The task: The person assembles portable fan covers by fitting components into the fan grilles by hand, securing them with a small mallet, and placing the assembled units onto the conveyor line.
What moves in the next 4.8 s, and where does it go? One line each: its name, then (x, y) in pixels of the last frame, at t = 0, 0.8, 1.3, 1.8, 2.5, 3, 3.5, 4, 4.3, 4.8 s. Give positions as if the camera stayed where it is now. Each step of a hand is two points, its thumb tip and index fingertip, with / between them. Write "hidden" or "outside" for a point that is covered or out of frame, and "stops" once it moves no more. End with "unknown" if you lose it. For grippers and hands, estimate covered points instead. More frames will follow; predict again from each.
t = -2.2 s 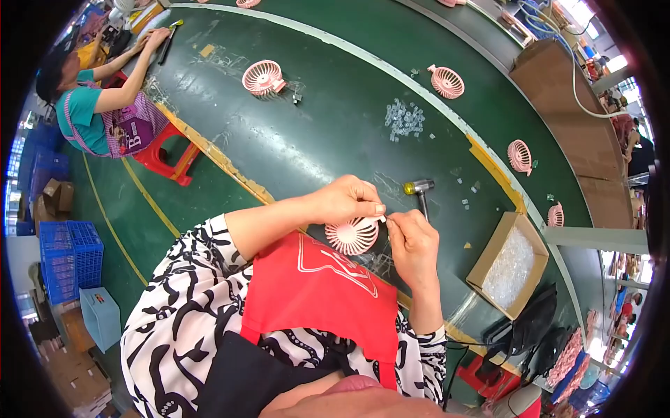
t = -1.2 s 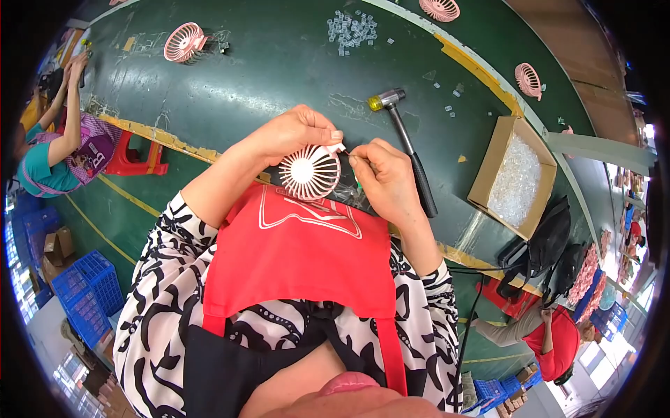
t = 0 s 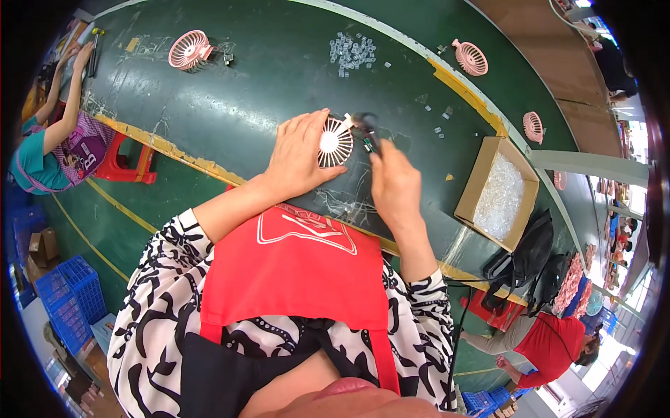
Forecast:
pink fan grille with wired circuit board: (331, 142) (345, 166) (343, 171) (338, 173) (320, 193) (317, 187) (241, 61) outside stops
small mallet with yellow tip and black handle: (381, 157) (403, 171) stops
small clear plastic cap: hidden hidden hidden (340, 126) (328, 154) hidden hidden hidden hidden hidden
left hand: (337, 168)/(327, 110) (346, 189)/(352, 132) (345, 78)/(343, 76) (335, 129)/(339, 124) (321, 151)/(330, 147) (332, 149)/(336, 151) (268, 51)/(261, 58) (331, 8)/outside outside outside
right hand: (379, 154)/(382, 140) (373, 155)/(369, 154) (368, 159)/(364, 159) (366, 156)/(361, 153) (341, 157)/(336, 158) (340, 154)/(338, 157) (342, 141)/(342, 139) (343, 147)/(342, 143) stops

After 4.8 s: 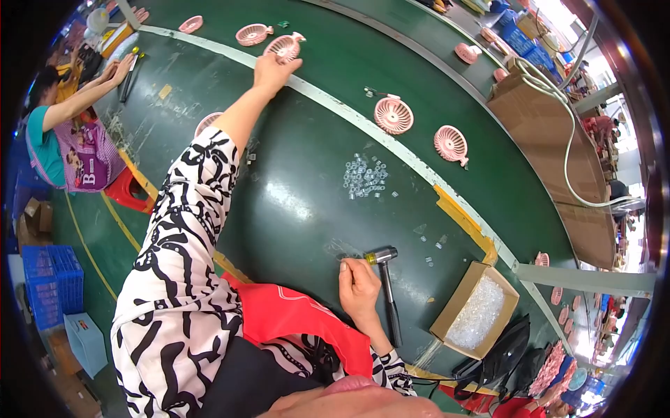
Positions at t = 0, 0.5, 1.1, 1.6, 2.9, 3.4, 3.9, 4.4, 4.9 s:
pink fan grille with wired circuit board: (283, 49) (273, 203) (284, 232) (298, 252) (313, 285) (299, 319) (310, 300) (324, 274) (325, 276)
pink fan grille with wired circuit board: hidden hidden hidden hidden hidden (348, 120) (348, 120) (348, 120) (332, 99)
left hand: (302, 65)/(286, 66) (289, 198)/(281, 180) (305, 230)/(312, 208) (311, 241)/(316, 226) (321, 246)/(329, 235) (326, 249)/(330, 255) (335, 252)/(333, 259) (370, 122)/(374, 104) (327, 114)/(324, 107)
right hand: (345, 264)/(346, 261) (353, 260)/(352, 257) (348, 248)/(349, 240) (332, 239)/(338, 228) (331, 255)/(327, 252) (334, 265)/(335, 264) (333, 265)/(334, 259) (342, 262)/(343, 257) (342, 261)/(342, 256)

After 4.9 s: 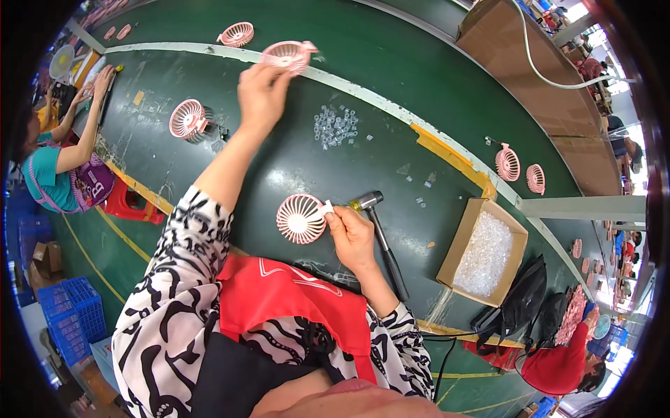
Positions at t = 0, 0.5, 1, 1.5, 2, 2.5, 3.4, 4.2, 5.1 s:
pink fan grille with wired circuit board: (301, 218) (306, 227) (314, 226) (312, 228) (310, 228) (308, 236) (328, 255) (334, 260) (325, 267)
pink fan grille with wired circuit board: (285, 57) (240, 107) stops
small mallet with yellow tip and black handle: (383, 245) (383, 245) (383, 245) (377, 237) (410, 269) (381, 242) (387, 251) stops
small clear plastic cap: hidden hidden hidden hidden hidden hidden hidden (395, 186) (333, 225)
left hand: (290, 78)/(286, 72) (315, 237)/(323, 203) (328, 240)/(326, 200) (324, 243)/(313, 183) (324, 243)/(311, 184) (321, 252)/(315, 199) (393, 189)/(397, 182) (390, 190)/(390, 185) (327, 223)/(333, 219)
right hand: (329, 214)/(330, 210) (332, 211)/(331, 207) (345, 213)/(348, 208) (371, 235)/(379, 229) (382, 254)/(389, 237) (371, 226)/(374, 217) (346, 235)/(347, 233) (343, 234)/(344, 231) (345, 229)/(339, 229)

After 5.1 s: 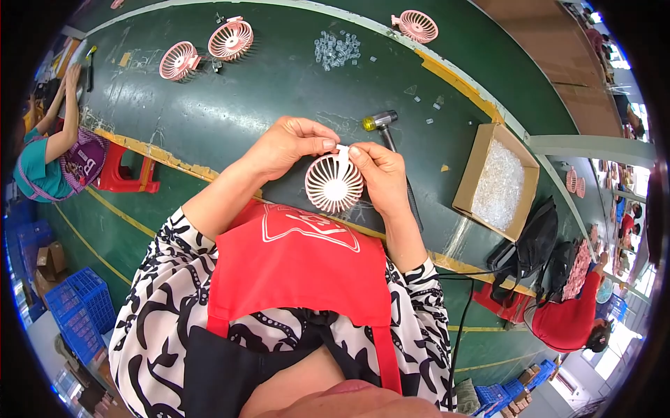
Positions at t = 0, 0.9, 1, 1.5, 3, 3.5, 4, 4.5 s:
pink fan grille with wired circuit board: (334, 184) (294, 148) (285, 133) (355, 0) stops
pink fan grille with wired circuit board: (230, 41) (230, 41) (230, 41) (230, 41) (295, 102) (292, 99) (292, 98) (302, 107)
left hand: (331, 144)/(337, 140) (318, 119)/(320, 127) (309, 106)/(312, 113) (293, 2)/outside (300, 140)/(306, 109) (301, 132)/(301, 109) (303, 129)/(303, 108) (307, 133)/(309, 115)
right hand: (351, 150)/(344, 152) (346, 147)/(346, 144) (348, 145)/(348, 141) (349, 147)/(347, 141) (328, 142)/(333, 132) (312, 137)/(312, 133) (313, 137)/(311, 133) (321, 140)/(319, 135)

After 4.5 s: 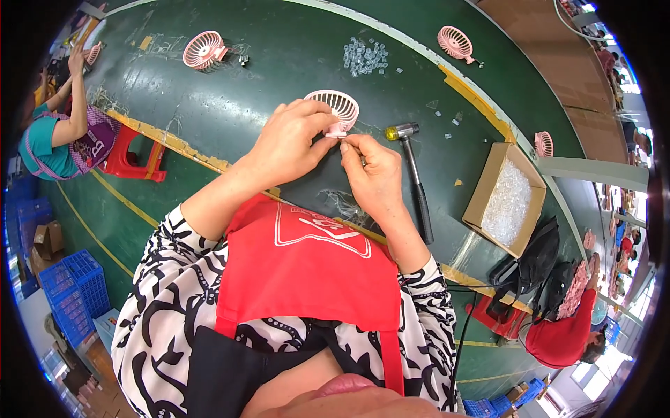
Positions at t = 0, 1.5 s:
pink fan grille with wired circuit board: (331, 111) (336, 143)
left hand: (332, 137)/(335, 120) (343, 139)/(351, 126)
right hand: (345, 145)/(343, 140) (357, 144)/(357, 137)

